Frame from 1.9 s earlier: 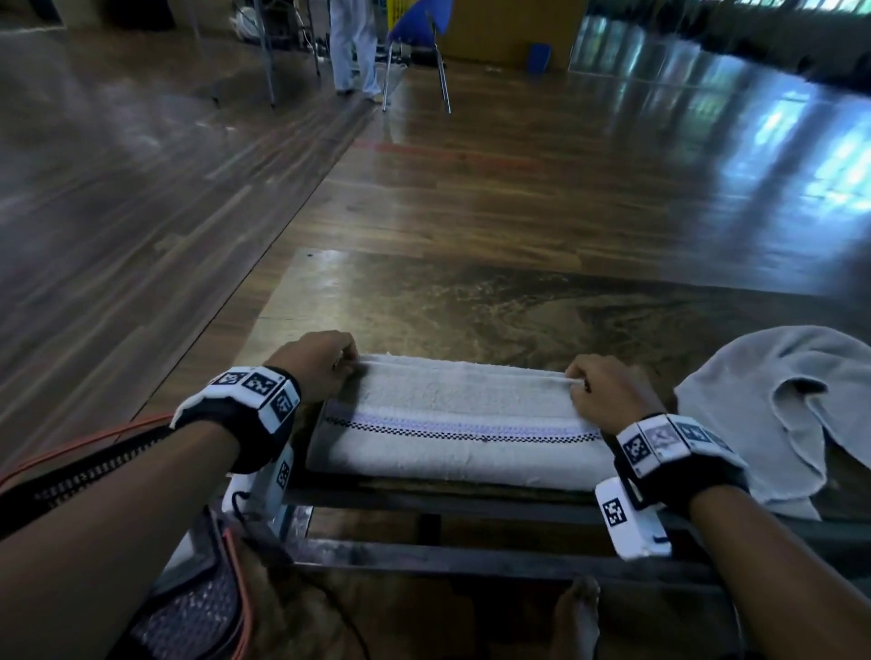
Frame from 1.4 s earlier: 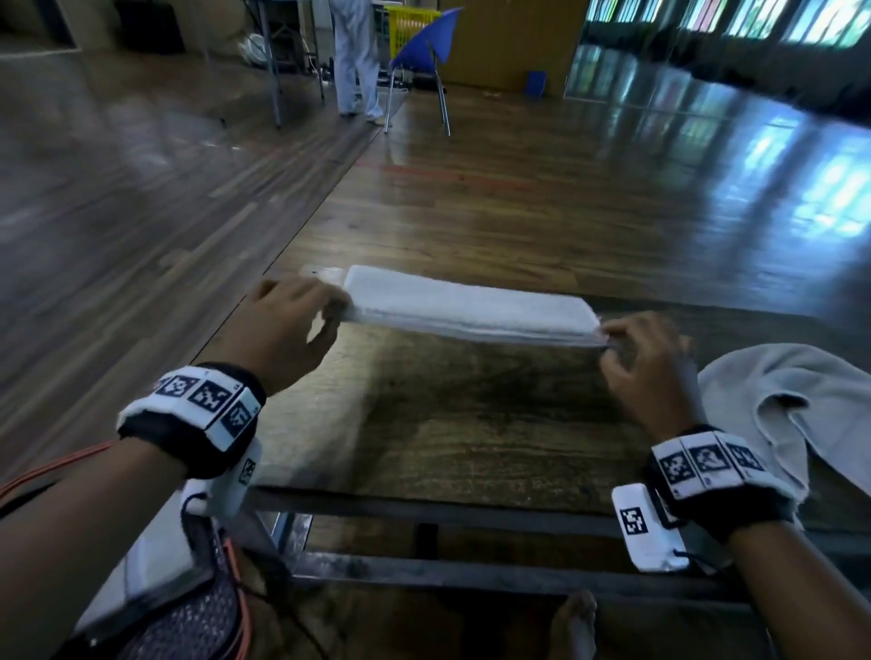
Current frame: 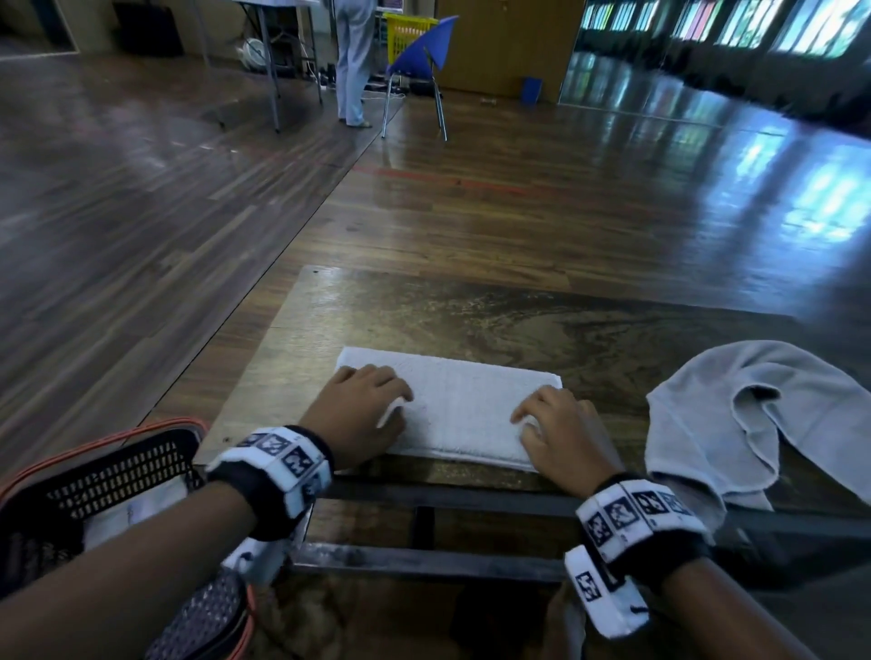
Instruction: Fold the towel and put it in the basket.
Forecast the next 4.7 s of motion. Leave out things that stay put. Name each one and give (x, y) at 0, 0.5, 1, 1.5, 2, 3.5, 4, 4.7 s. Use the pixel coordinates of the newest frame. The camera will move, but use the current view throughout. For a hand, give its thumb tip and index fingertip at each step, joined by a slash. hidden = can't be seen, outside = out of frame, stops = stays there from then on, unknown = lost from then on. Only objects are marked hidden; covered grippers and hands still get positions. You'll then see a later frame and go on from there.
white towel with checkered stripe: (456, 406) (447, 405) (425, 408) (393, 415) (381, 382) (457, 445) stops
left hand: (402, 412)/(412, 396) (412, 432)/(402, 378) (320, 417)/(304, 422) (335, 416)/(296, 427) (313, 383)/(312, 368) (418, 402)/(420, 381) (410, 382)/(411, 381) (450, 411)/(442, 375)
right hand: (524, 422)/(511, 418) (483, 434)/(496, 394) (478, 365)/(491, 350) (339, 348)/(353, 346) (415, 316)/(405, 323) (502, 405)/(500, 387) (499, 392)/(498, 391) (465, 413)/(473, 385)

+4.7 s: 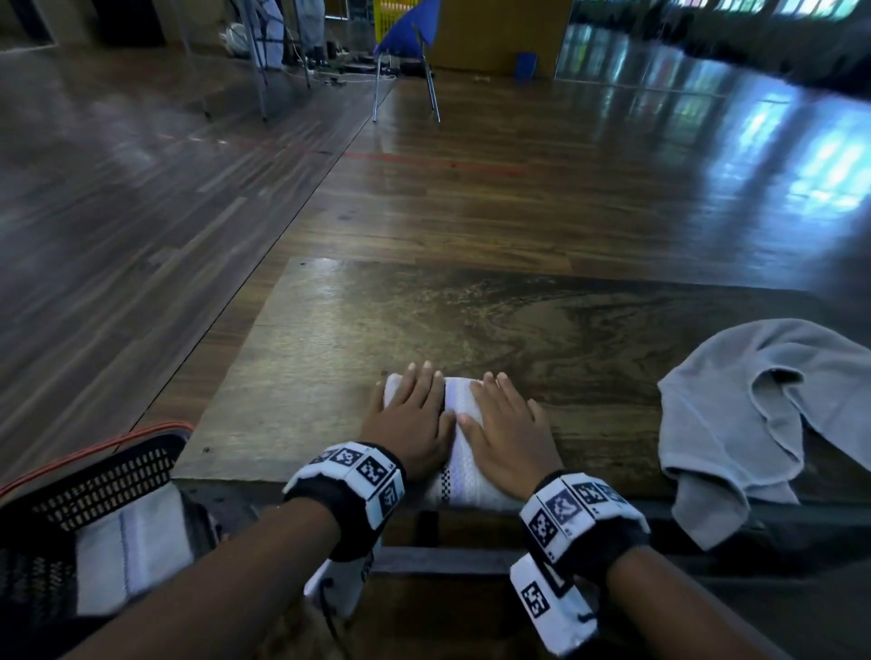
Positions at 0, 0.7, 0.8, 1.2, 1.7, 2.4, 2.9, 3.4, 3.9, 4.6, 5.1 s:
white towel with checkered stripe: (456, 442) (453, 439) (454, 440) (453, 428) (451, 606) outside (114, 588) (132, 536) (132, 540) (85, 581) (85, 581)
left hand: (447, 409)/(438, 370) (390, 402)/(358, 429) (400, 424)/(361, 428) (404, 405)/(383, 422) (381, 612)/(392, 581) outside (33, 620)/(48, 620) (73, 567)/(69, 556) (104, 546)/(82, 526) outside (203, 248)/(196, 270)
right hand: (463, 411)/(472, 380) (524, 410)/(537, 444) (504, 423)/(526, 451) (489, 419)/(514, 431) (528, 620)/(524, 575) outside (167, 550)/(166, 552) (171, 503)/(175, 498) (146, 525)/(154, 488) (69, 580)/(124, 559) (606, 318)/(595, 314)

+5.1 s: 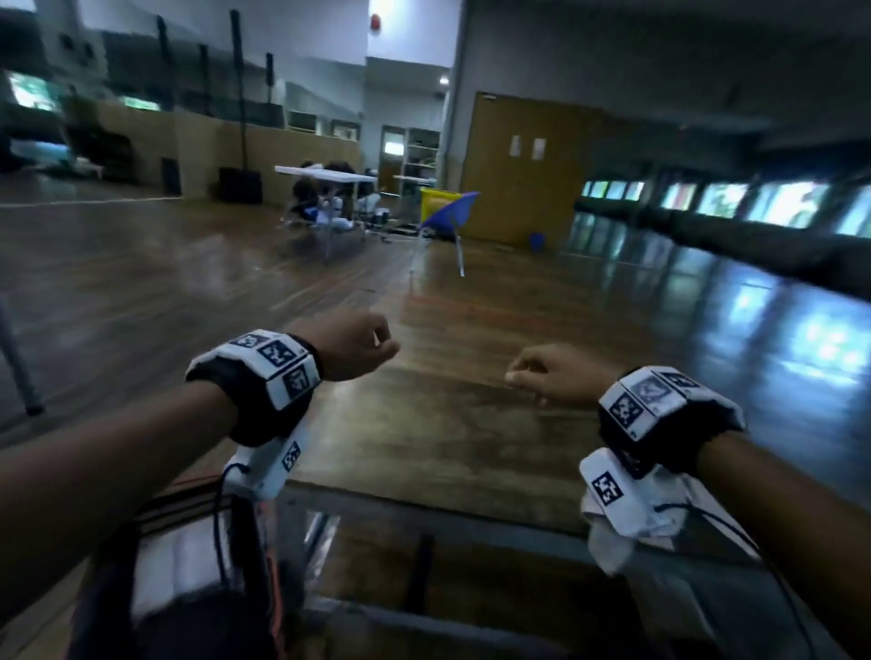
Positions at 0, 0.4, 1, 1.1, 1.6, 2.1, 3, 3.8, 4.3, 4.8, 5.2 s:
white towel with checkered stripe: (660, 514) (660, 514) (673, 486) (681, 487) (615, 470) (610, 472) (655, 487) (693, 317) (610, 253) (582, 249) (513, 316)
left hand: (399, 342)/(385, 348) (602, 470)/(585, 467) (620, 514)/(625, 517) (610, 489)/(613, 492) (505, 426)/(509, 416) (682, 557)/(690, 538) (708, 461)/(703, 453) outside outside outside (409, 129)/(412, 133)
right hand: (504, 375)/(508, 380) (675, 504)/(678, 509) (653, 536)/(650, 532) (658, 541)/(656, 538) (735, 573)/(731, 536) (736, 583)/(719, 540) (766, 504)/(756, 503) outside outside outside (692, 165)/(685, 157)

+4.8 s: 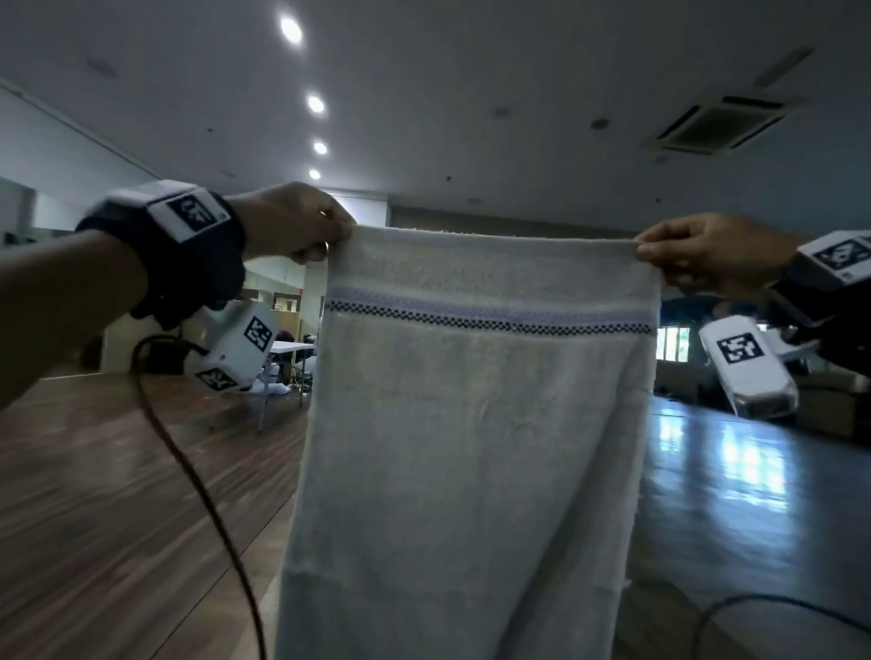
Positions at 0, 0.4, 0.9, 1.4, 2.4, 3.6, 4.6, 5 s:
white towel with checkered stripe: (476, 456) (436, 504) (445, 444) (436, 599) outside outside outside outside
left hand: (342, 229)/(347, 244) (337, 357)/(339, 357) (342, 341)/(343, 343) (348, 470)/(347, 472) outside outside (317, 607)/(321, 596) (317, 616)/(320, 614)
right hand: (636, 251)/(635, 252) (550, 373)/(544, 368) (559, 355)/(552, 349) (533, 477)/(528, 477) outside outside (582, 632)/(574, 620) (595, 637)/(588, 630)

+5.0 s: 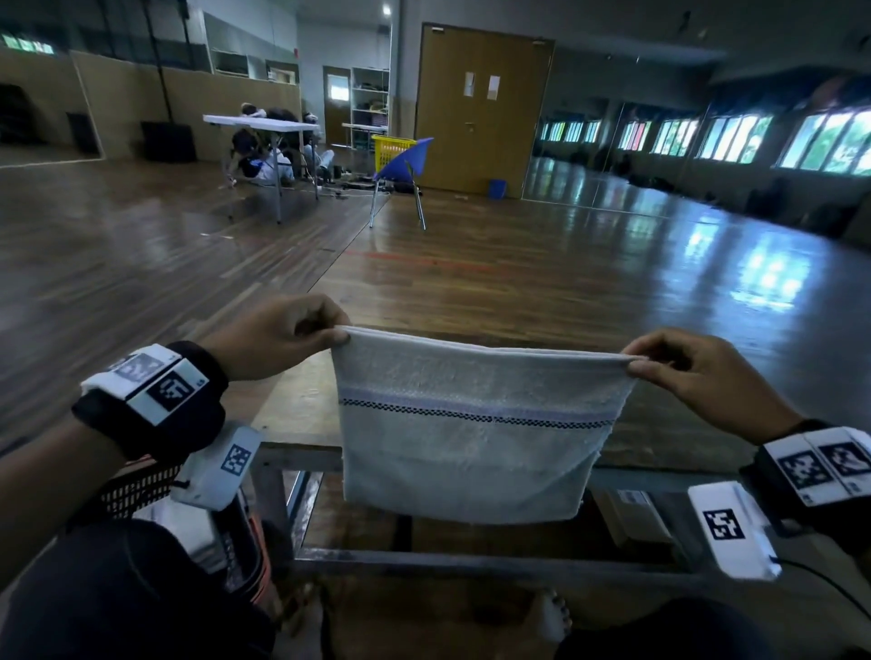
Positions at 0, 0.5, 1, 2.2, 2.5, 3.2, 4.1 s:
white towel with checkered stripe: (476, 426) (447, 457) (460, 285) (431, 434) (434, 430) (442, 354) (442, 398)
left hand: (342, 336)/(345, 335) (345, 362)/(347, 365) (362, 234)/(364, 231) (346, 433)/(346, 431) (352, 389)/(353, 391) (361, 328)/(366, 317) (361, 415)/(363, 410)
right hand: (628, 368)/(622, 361) (575, 389)/(567, 385) (565, 259)/(562, 251) (515, 444)/(515, 446) (516, 406)/(515, 406) (528, 348)/(524, 332) (526, 427)/(524, 425)

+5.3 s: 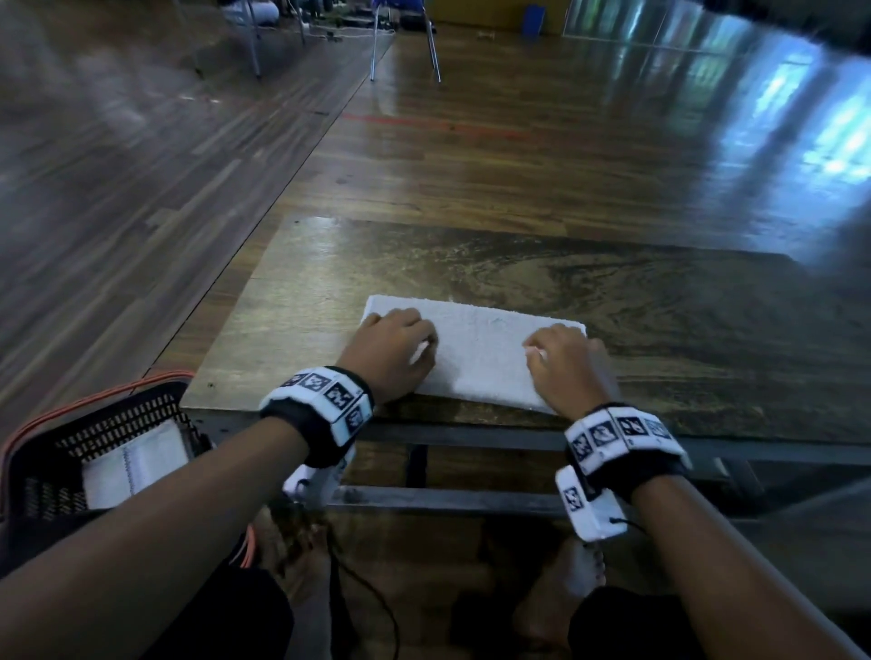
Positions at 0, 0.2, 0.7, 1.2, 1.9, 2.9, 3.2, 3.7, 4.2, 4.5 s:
white towel with checkered stripe: (476, 351) (472, 350) (471, 356) (469, 351) (415, 328) (411, 336) (410, 337) (415, 356) (467, 390) (471, 392)
left hand: (432, 347)/(434, 342) (452, 343)/(453, 316) (367, 351)/(351, 341) (370, 372)/(348, 379) (375, 336)/(368, 320) (434, 385)/(441, 365) (441, 386)/(450, 379) (394, 339)/(395, 335) (441, 342)/(446, 330) (432, 333)/(433, 332)
right hand: (532, 344)/(528, 344) (469, 341)/(472, 318) (565, 361)/(586, 334) (383, 305)/(392, 284) (450, 255)/(434, 260) (471, 310)/(470, 309) (472, 311)/(474, 316) (450, 385)/(455, 386) (523, 358)/(517, 340) (517, 346)/(514, 344)

